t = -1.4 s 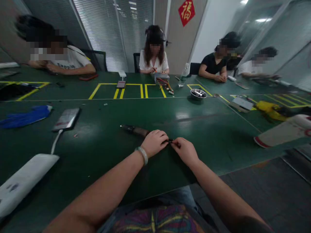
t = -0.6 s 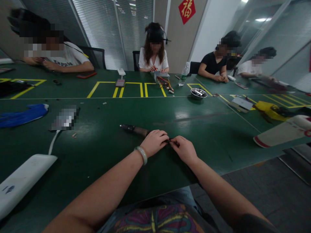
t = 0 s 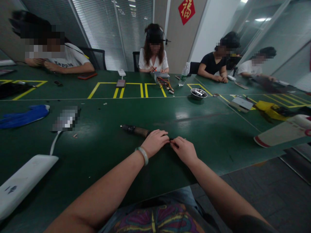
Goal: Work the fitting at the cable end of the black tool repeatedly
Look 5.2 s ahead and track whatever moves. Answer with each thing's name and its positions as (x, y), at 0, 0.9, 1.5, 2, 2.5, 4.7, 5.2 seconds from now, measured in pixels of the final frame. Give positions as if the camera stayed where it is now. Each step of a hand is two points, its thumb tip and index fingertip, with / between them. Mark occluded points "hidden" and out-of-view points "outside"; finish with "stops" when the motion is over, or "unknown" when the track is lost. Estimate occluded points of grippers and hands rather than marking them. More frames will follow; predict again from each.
black electric screwdriver with cable: (146, 133) (146, 133) (146, 133) (145, 133) (146, 133) (224, 137) (224, 137)

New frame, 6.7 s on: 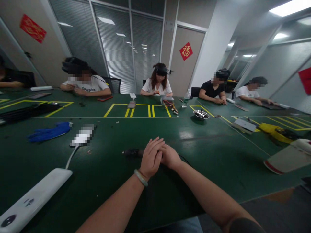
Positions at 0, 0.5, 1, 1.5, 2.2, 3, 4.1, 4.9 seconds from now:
black electric screwdriver with cable: (145, 153) (147, 154) (149, 154) (149, 153) (150, 153) (148, 153) (147, 154) (212, 148)
left hand: (160, 153)/(165, 144) (163, 151)/(167, 145) (171, 160)/(172, 156) (172, 158)/(172, 156) (173, 158)/(172, 157) (173, 159)/(171, 157) (171, 158)/(174, 153) (170, 160)/(170, 149)
right hand: (157, 157)/(155, 151) (175, 162)/(174, 153) (182, 170)/(184, 172) (176, 152)/(176, 148) (178, 160)/(177, 157) (177, 158)/(176, 158) (175, 157)/(175, 156) (231, 165)/(235, 168)

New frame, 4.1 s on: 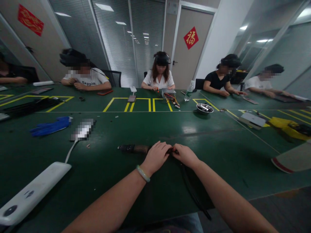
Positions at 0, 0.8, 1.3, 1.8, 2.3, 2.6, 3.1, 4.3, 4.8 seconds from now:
black electric screwdriver with cable: (144, 150) (214, 143) (219, 148) (219, 147) (219, 147) (219, 147) (217, 144) (141, 150) (144, 150)
right hand: (174, 153)/(174, 152) (234, 162)/(238, 165) (224, 160)/(232, 164) (138, 174)/(132, 161) (136, 178)/(131, 165) (147, 165)/(141, 157) (217, 145)/(225, 146) (155, 151)/(151, 145) (186, 171)/(187, 169)

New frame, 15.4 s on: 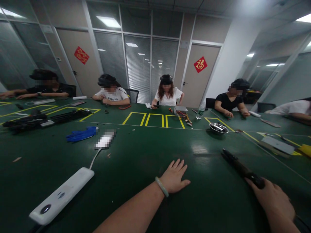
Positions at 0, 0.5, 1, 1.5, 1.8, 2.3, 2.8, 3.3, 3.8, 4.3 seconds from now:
black electric screwdriver with cable: (242, 170) (226, 166) (168, 165) (167, 164) (167, 164) stops
right hand: (248, 178)/(260, 177) (233, 175)/(237, 173) (182, 170)/(179, 164) (202, 187)/(202, 180) (208, 193)/(207, 193) (202, 183)/(201, 183) (195, 169)/(197, 170) (198, 173)/(197, 173) (199, 174)/(199, 176) (198, 174)/(198, 176)

